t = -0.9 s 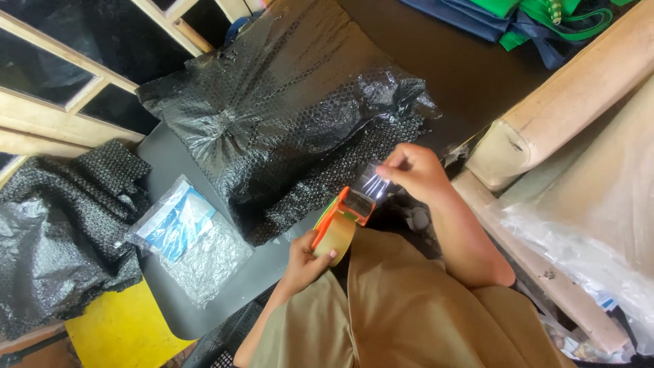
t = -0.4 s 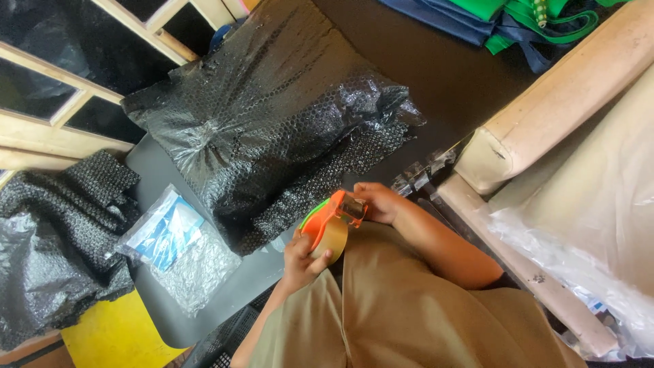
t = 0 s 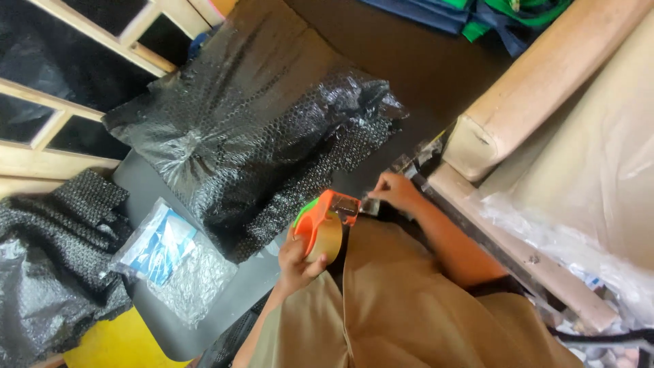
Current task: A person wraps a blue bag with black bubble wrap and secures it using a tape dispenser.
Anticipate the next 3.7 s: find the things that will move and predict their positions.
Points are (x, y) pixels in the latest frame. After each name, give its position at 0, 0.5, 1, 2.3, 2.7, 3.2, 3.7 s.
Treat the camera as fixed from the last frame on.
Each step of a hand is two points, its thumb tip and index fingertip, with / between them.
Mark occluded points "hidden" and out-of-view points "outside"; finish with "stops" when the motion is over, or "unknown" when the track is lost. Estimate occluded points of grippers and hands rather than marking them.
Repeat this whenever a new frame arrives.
orange tape dispenser with tape roll: (323, 227) (308, 239) (290, 251) (308, 265) (332, 261) (320, 270) (306, 274)
left hand: (323, 257)/(310, 256) (307, 266)/(298, 270) (289, 280)/(282, 281) (315, 290)/(297, 290) (333, 289)/(321, 289) (324, 294)/(315, 294) (316, 296)/(295, 306)
right hand: (369, 195)/(377, 193) (369, 196)/(372, 191) (343, 187)/(353, 172) (320, 244)/(329, 243) (362, 207)/(374, 208) (335, 213)/(345, 212) (334, 233)/(348, 234)

